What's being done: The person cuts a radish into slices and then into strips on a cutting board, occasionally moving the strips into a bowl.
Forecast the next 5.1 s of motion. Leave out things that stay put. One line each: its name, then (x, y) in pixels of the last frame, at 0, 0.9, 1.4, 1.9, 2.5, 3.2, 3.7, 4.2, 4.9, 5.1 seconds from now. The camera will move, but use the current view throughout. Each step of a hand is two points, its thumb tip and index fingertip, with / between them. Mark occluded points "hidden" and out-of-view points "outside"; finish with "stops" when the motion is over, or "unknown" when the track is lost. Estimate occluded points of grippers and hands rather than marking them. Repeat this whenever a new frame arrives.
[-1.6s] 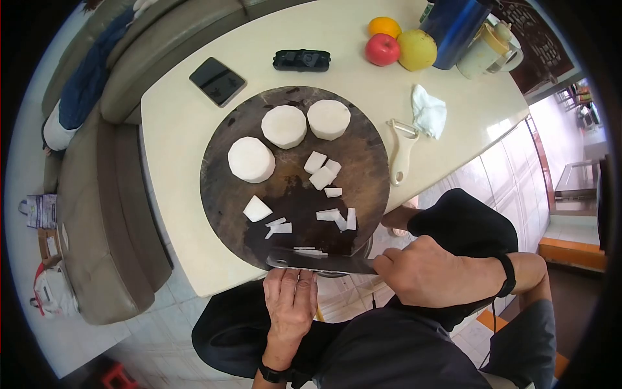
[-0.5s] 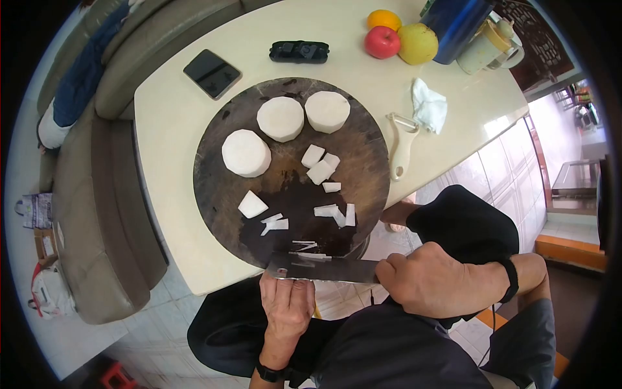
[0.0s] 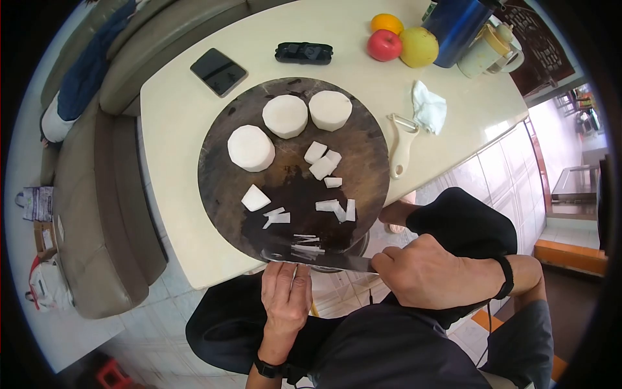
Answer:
steel cleaver: (319, 261) (316, 266) (306, 261) (302, 266) (300, 270) (303, 267) (302, 272) (312, 270) (319, 244) (328, 274)
left hand: (303, 272)/(302, 263) (301, 276)/(303, 270) (299, 276)/(302, 271) (301, 278)/(304, 269) (301, 278)/(304, 270) (298, 281)/(303, 273) (300, 281)/(304, 271) (298, 279)/(303, 272) (274, 278)/(271, 264) (270, 283)/(288, 262)
right hand: (399, 284)/(392, 267) (395, 289)/(387, 273) (384, 283)/(379, 270) (379, 289)/(375, 277) (375, 294)/(371, 279) (378, 290)/(373, 278) (377, 296)/(371, 282) (389, 296)/(380, 282) (370, 290)/(379, 288) (372, 312)/(377, 316)

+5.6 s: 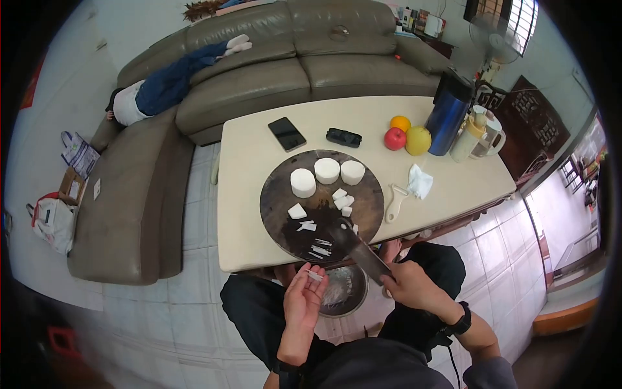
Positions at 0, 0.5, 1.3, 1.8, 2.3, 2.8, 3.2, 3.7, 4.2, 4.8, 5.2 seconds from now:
steel cleaver: (358, 249) (343, 255) (365, 283) (389, 278) (450, 233) (447, 234) (445, 236) (441, 236) stops
bunch of thin radish strips: (320, 250) (320, 251) (320, 274) (328, 279) hidden hidden hidden hidden hidden hidden hidden
rectangular radish slice: (310, 228) (310, 228) (310, 228) (310, 228) (310, 228) (314, 227) (315, 233) (332, 241) (332, 251) (339, 251) (339, 251)
narrow radish slice: (307, 223) (307, 223) (307, 223) (307, 223) (307, 223) (309, 222) (319, 230) (331, 241) stops
left hand: (303, 273)/(308, 264) (302, 266)/(306, 261) (313, 265)/(311, 264) (332, 279)/(331, 272) (331, 281)/(330, 273) (315, 234)/(313, 224) (314, 236)/(318, 227) (324, 244)/(328, 237) (321, 257)/(325, 251) (322, 247)/(325, 242) (325, 247)/(328, 243)
right hand: (380, 278)/(389, 280) (384, 283)/(384, 277) (389, 309)/(398, 318) (408, 308)/(413, 317) (460, 264)/(447, 264) (460, 267)/(449, 270) (458, 268)/(451, 278) stops

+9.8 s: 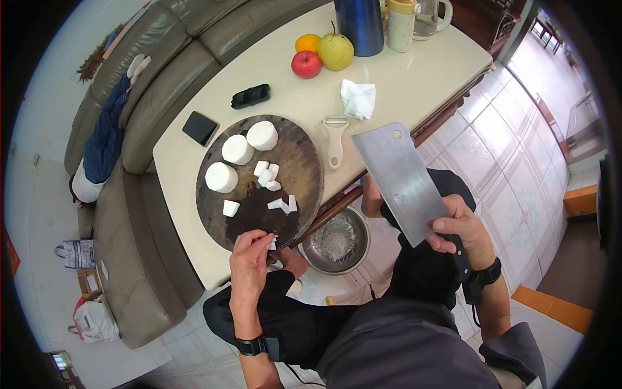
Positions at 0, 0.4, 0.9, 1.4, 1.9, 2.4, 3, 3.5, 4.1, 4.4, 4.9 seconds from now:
flat white radish slice: (274, 204) (274, 204) (274, 204) (265, 220) (269, 226) (273, 231) stops
tapered radish slice: (285, 208) (285, 208) (285, 208) (285, 208) (285, 208) (285, 208) (285, 208) (285, 208) (285, 208) (284, 205) (270, 209)
left hand: (267, 246)/(271, 235) (267, 245)/(269, 233) (272, 209)/(271, 198) (260, 223)/(258, 220) (251, 220)/(251, 217) (263, 231)/(266, 226) (264, 232)/(266, 226) (264, 225)/(266, 216) (267, 224)/(269, 216) (278, 214)/(277, 206) (263, 216)/(263, 211)

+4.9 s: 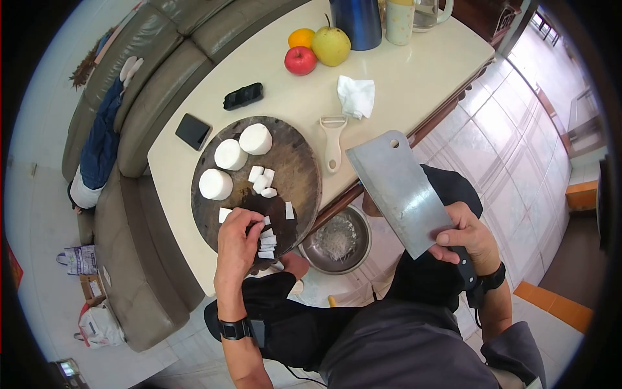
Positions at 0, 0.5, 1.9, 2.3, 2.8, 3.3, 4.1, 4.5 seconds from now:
steel cleaver: (398, 192) (398, 192) (322, 231) (321, 227) (315, 225) stops
long white radish slice: (290, 210) (290, 210) (299, 220) (300, 221) (301, 225) (301, 227) (302, 227) (306, 227)
left hand: (259, 225)/(259, 219) (260, 230)/(260, 225) (305, 247)/(303, 228) (311, 246)/(308, 232) (310, 250)/(307, 238) stops
right hand: (440, 240)/(434, 246) (439, 240)/(434, 246) (395, 249)/(387, 235) (390, 236)/(387, 223) (384, 231)/(382, 218) (388, 230)/(386, 215) (387, 231)/(385, 218) (382, 229)/(380, 217)

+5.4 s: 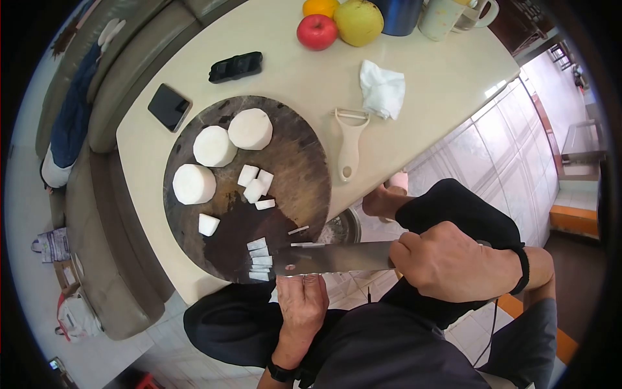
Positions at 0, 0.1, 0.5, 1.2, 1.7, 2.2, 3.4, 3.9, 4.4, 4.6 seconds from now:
steel cleaver: (334, 259) (336, 257) (330, 244) (331, 255) (336, 240) (349, 229) hidden hidden (384, 208) (385, 209)
long white radish slice: (305, 244) (305, 245) (305, 231) (306, 245) (303, 235) (316, 243) hidden hidden hidden hidden
left hand: (313, 273)/(312, 264) (312, 273)/(312, 264) (312, 271)/(310, 260) (310, 273)/(309, 262) (307, 267)/(302, 249) (310, 258)/(308, 242) unknown
right hand: (413, 271)/(413, 258) (413, 269)/(415, 256) (411, 262)/(410, 251) (410, 261)/(409, 250) (414, 258)/(417, 248) (417, 265)/(424, 259) unknown

